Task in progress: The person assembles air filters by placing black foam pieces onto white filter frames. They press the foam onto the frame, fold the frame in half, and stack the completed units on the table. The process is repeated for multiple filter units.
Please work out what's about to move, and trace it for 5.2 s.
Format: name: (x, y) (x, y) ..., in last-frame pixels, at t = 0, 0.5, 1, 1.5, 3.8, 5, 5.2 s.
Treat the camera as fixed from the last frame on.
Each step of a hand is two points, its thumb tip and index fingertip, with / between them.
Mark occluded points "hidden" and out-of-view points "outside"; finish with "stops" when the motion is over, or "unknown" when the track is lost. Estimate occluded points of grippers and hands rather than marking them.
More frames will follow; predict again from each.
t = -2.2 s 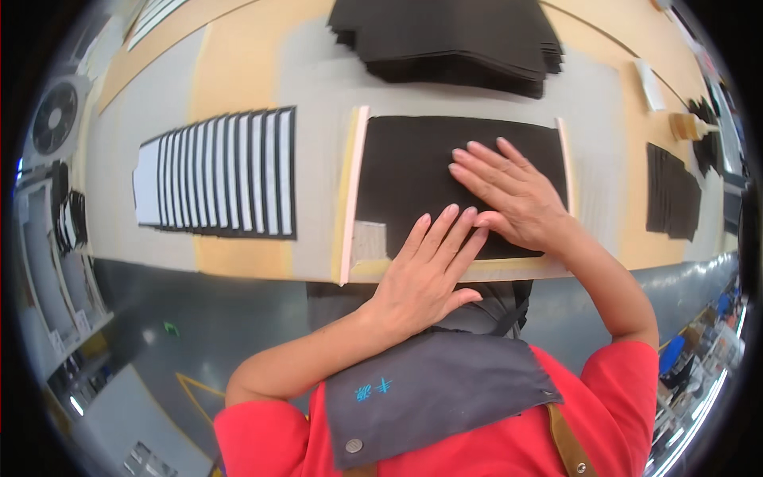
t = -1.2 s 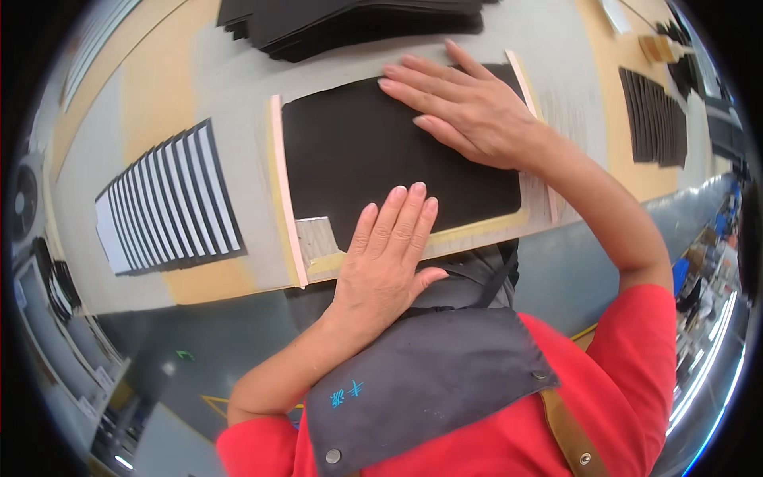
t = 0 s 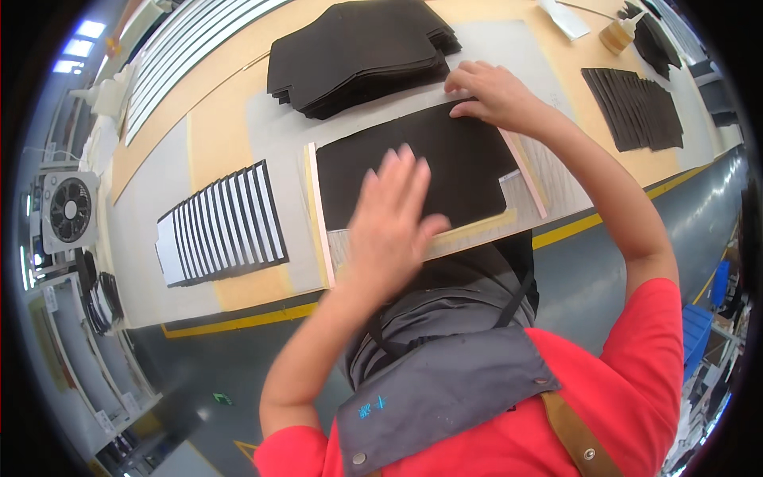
wide black notched foam panel: (420, 169) (405, 104) (355, 47) stops
black foam half piece: hidden hidden hidden hidden (515, 147) (450, 151) (450, 153)
left hand: (440, 223)/(422, 163) (315, 147)/(305, 121) (248, 90)/(232, 76) outside/(697, 362) unknown
right hand: (452, 110)/(451, 96) (454, 17)/(463, 12) (478, 16)/(479, 9) (583, 75)/(584, 72) (474, 76)/(475, 71) (500, 193)/(498, 171) (503, 191)/(499, 170)

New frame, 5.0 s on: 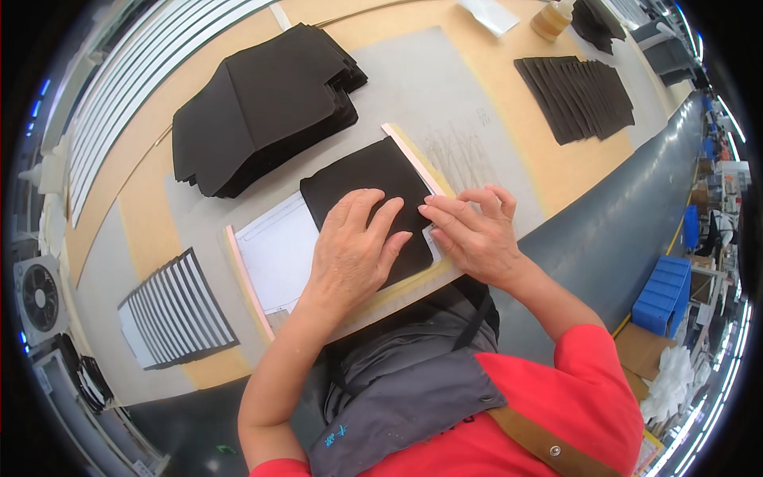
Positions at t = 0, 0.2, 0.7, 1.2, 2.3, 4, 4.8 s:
black foam half piece with white backing: (134, 334) (134, 334) (134, 334) (134, 334) (134, 334) (205, 254) (268, 242)
left hand: (401, 235)/(397, 202) (402, 221)/(397, 183) (402, 214)/(397, 178) (403, 209)/(397, 172) (414, 185)/(404, 153) (182, 362)/(74, 355) (253, 279)/(246, 257)
right hand: (436, 231)/(429, 210) (439, 229)/(430, 210) (475, 197)/(466, 179) (473, 198)/(463, 183) (460, 212)/(443, 190) (265, 316)/(230, 258) (403, 216)/(389, 178)

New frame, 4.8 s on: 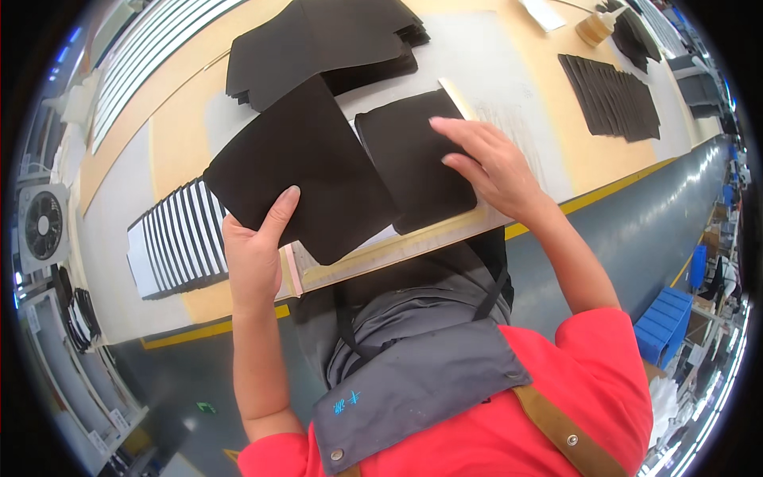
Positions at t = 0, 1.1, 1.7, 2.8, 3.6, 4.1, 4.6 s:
black foam half piece with white backing: (304, 173) (325, 188) (329, 187) stops
left hand: (291, 192)/(286, 172) (310, 195)/(309, 182) (315, 192)/(310, 180) stops
right hand: (446, 163)/(438, 125) (451, 208)/(441, 158) stops

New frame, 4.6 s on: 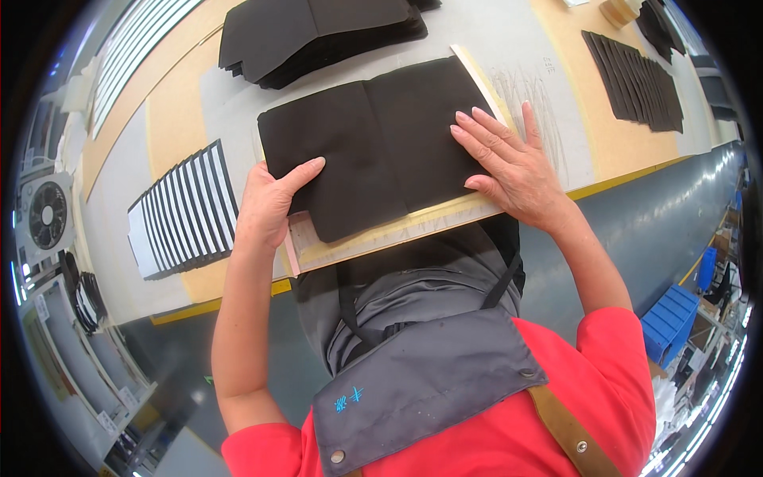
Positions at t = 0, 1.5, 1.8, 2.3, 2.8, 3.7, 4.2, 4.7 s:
left hand: (321, 162)/(316, 153) (306, 172)/(294, 159) (307, 172)/(292, 157) (308, 170)/(288, 151) (307, 182)/(286, 158) (304, 181)/(284, 158) (302, 187)/(272, 153) (370, 166)/(359, 136)

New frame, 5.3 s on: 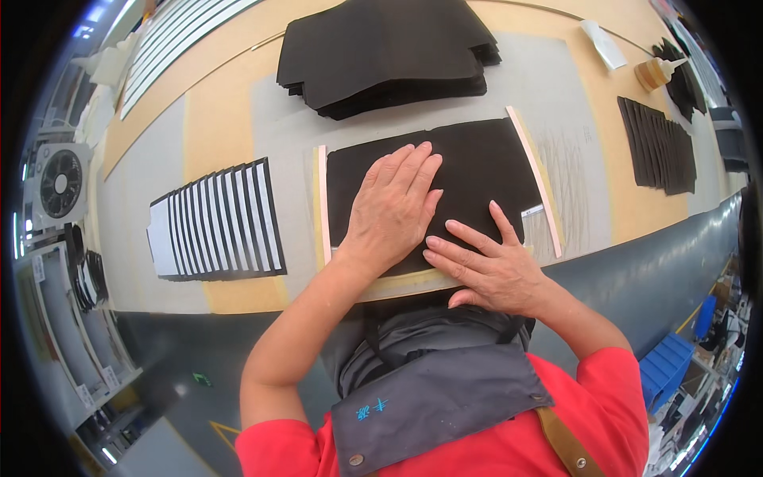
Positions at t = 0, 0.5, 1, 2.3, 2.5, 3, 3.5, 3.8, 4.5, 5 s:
left hand: (431, 193)/(438, 157) (430, 185)/(435, 148) (423, 256)/(431, 237) (443, 277)/(455, 251) (447, 273)/(448, 238) (440, 273)/(431, 232) (417, 208)/(411, 167) (408, 209)/(401, 165) (421, 200)/(431, 169) (421, 188)/(433, 158)
right hand: (447, 308)/(429, 255) (482, 254)/(460, 234) (483, 250)/(461, 238) (446, 180)/(430, 140) (452, 176)/(432, 138) (455, 173)/(433, 136) (449, 178)/(430, 141) (448, 180)/(435, 146) (446, 181)/(431, 146) (471, 217)/(449, 197)

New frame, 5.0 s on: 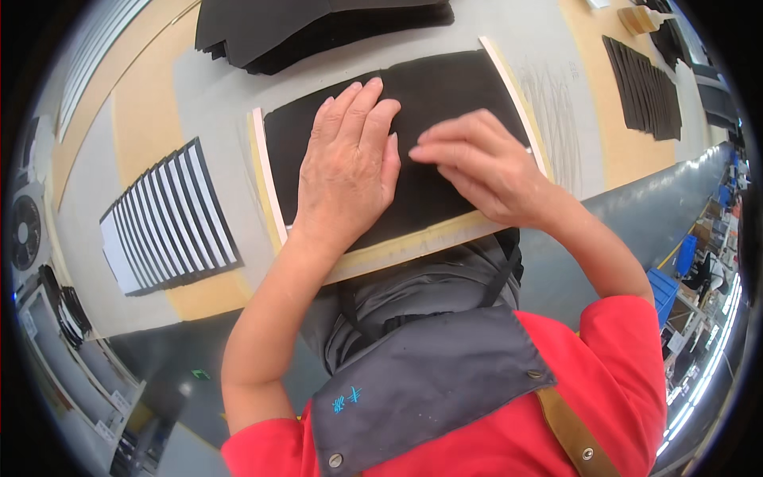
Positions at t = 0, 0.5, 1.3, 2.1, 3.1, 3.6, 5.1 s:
left hand: (383, 138)/(394, 102) (386, 139)/(393, 102) (408, 201)/(403, 171) (397, 223)/(403, 183) (436, 265)/(436, 212) (417, 182)/(417, 129) (446, 197)/(426, 118)
right hand: (448, 167)/(420, 147) (455, 229)/(436, 211) (456, 233)/(427, 218) (474, 233)/(457, 203) (396, 136)/(371, 84) (468, 137)/(458, 94) (473, 75)/(481, 57)

